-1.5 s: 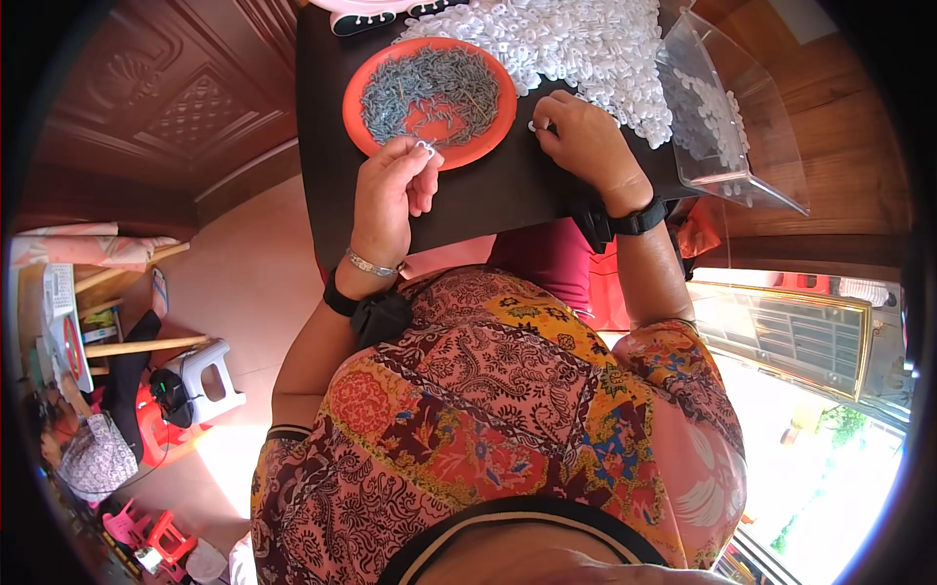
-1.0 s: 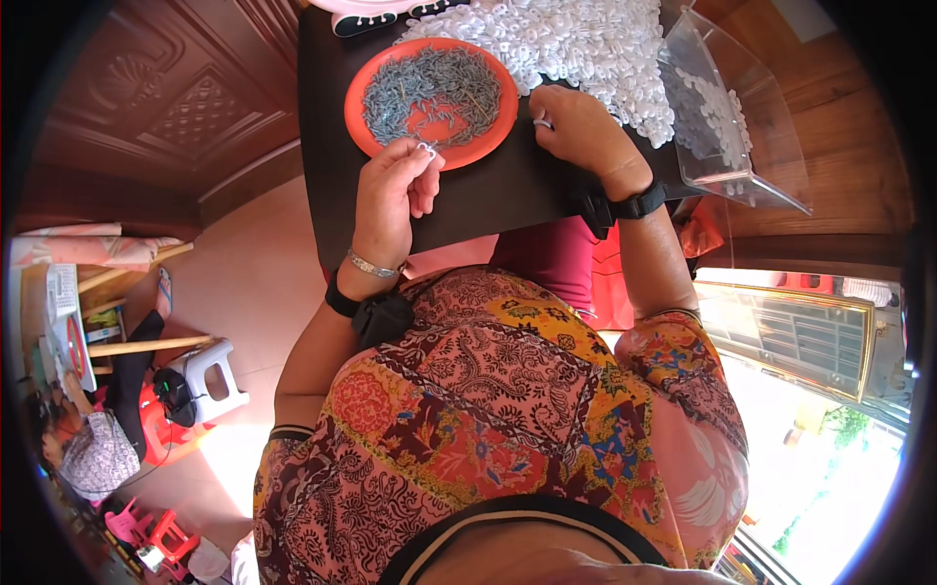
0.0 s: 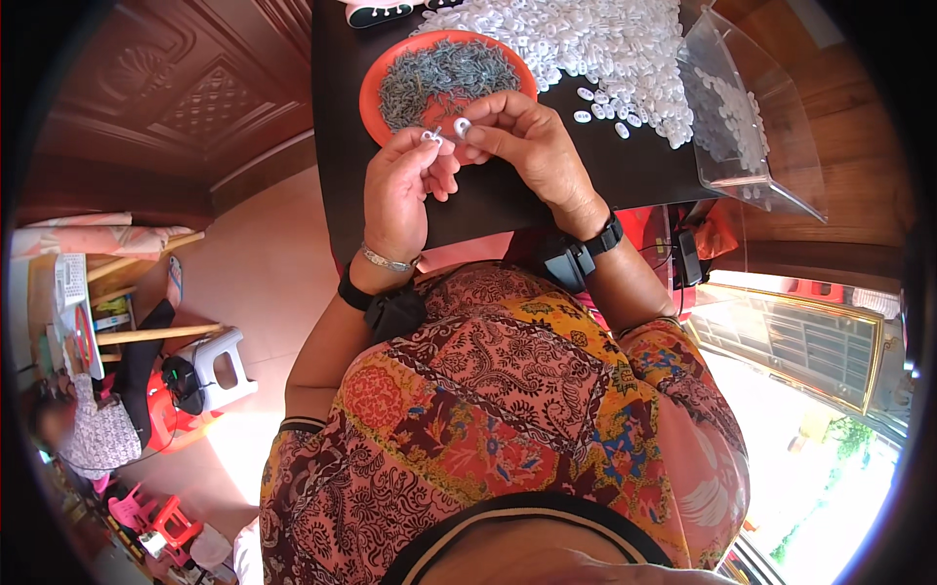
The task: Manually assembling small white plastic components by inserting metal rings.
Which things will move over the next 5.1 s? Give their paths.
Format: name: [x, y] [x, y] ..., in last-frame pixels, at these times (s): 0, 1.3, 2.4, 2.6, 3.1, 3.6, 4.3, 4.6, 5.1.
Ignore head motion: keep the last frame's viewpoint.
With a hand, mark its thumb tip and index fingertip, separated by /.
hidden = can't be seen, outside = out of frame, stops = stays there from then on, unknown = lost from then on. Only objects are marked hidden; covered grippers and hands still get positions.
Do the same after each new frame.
white plastic piece with metal pin: [430, 137] [435, 141] [442, 144] [445, 145] [443, 152] hidden hidden hidden hidden
white oval plastic cap: [463, 127] [446, 135] [450, 142] [452, 143] [450, 151] hidden hidden hidden hidden
left hand: [428, 141]/[449, 151] [435, 145]/[451, 156] [423, 135]/[452, 146] [426, 138]/[453, 150] [419, 141]/[451, 152] [434, 142]/[464, 155] [440, 148]/[468, 163] [447, 147]/[474, 163] [444, 133]/[470, 150]
right hand: [472, 135]/[465, 122] [455, 149]/[451, 132] [439, 157]/[437, 130] [439, 161]/[437, 135] [444, 154]/[442, 132] [684, 39]/[685, 31] [579, 84]/[581, 80] [587, 74]/[588, 69] [566, 86]/[566, 84]

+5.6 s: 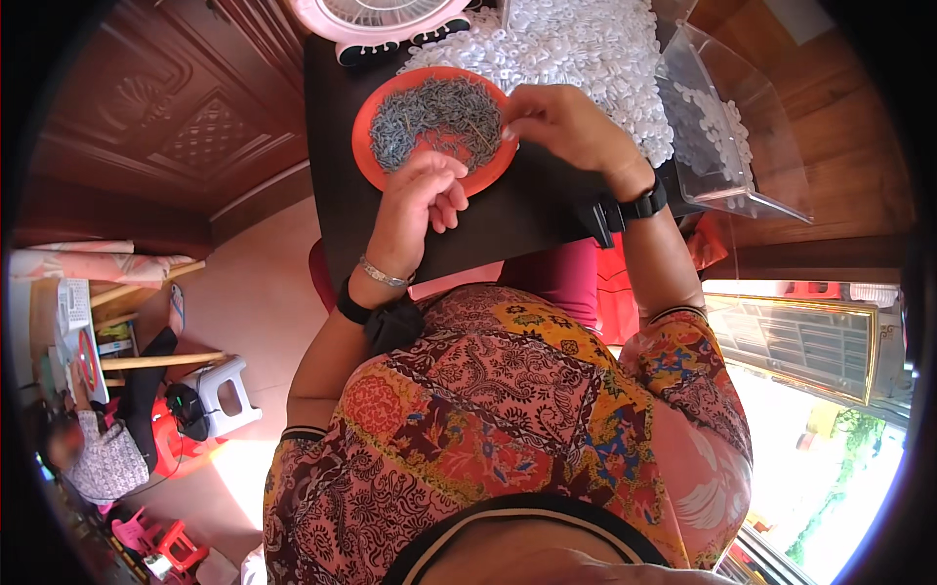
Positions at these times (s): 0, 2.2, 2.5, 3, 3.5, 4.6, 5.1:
small white plastic piece: hidden [402, 183] [408, 182] [408, 186] [415, 178] stops
small metal pin: hidden hidden hidden hidden [430, 142] [420, 170] [422, 171]
left hand: [441, 169]/[461, 179] [398, 185]/[404, 200] [405, 185]/[414, 199] [404, 188]/[413, 201] [410, 179]/[421, 192] [417, 180]/[426, 197] [424, 186]/[429, 206]
right hand: [520, 129]/[511, 123] [468, 129]/[466, 125] [433, 144]/[435, 138] [435, 154]/[434, 148] [445, 145]/[442, 146] [433, 166]/[429, 171] [432, 181]/[437, 176]

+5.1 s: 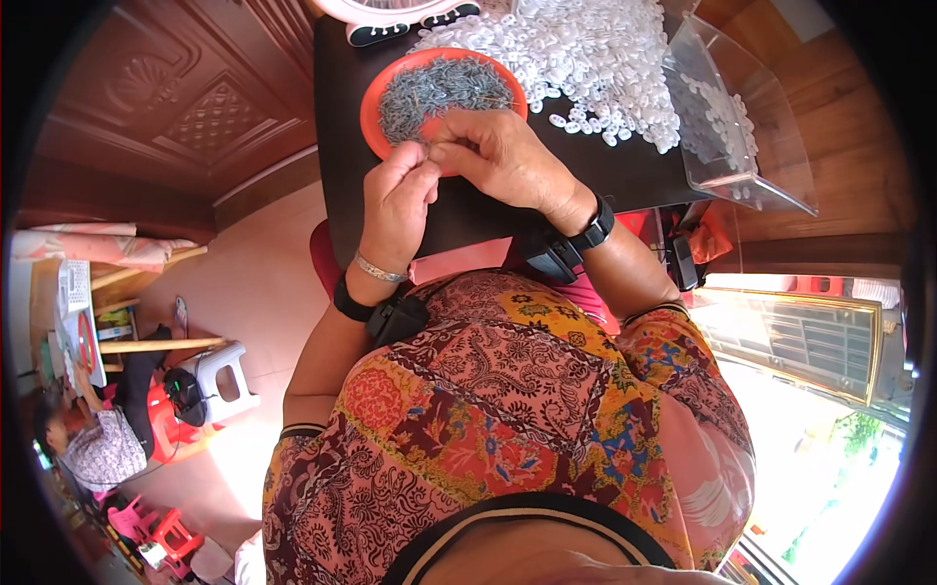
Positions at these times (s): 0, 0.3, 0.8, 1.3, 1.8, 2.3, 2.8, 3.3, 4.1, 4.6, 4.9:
small white plastic piece: [427, 151] [427, 151] [434, 153] [446, 154] [437, 154] [441, 159] [438, 153] [445, 158] [448, 164] hidden hidden
small metal pin: [429, 145] [430, 145] [439, 147] [451, 146] [443, 147] [445, 152] hidden hidden hidden hidden hidden
white oval plastic cap: hidden hidden [561, 108] [477, 112] [454, 135] [450, 142] [444, 147] [449, 154] [454, 164] hidden hidden
left hand: [431, 159]/[434, 179] [426, 153]/[433, 169] [430, 157]/[436, 175] [441, 155]/[451, 170] [430, 155]/[440, 169] [437, 159]/[443, 173] [431, 153]/[446, 165] [432, 147]/[454, 159] [428, 159]/[456, 168] [422, 156]/[451, 168] [434, 158]/[460, 170]
right hand: [438, 154]/[444, 150] [530, 107]/[531, 100] [555, 115]/[559, 109] [488, 105]/[481, 99] [463, 131]/[463, 130] [461, 139]/[457, 134] [450, 167]/[450, 147] [445, 177]/[444, 145] [441, 175]/[438, 153] [698, 40]/[715, 30] [648, 57]/[651, 45]

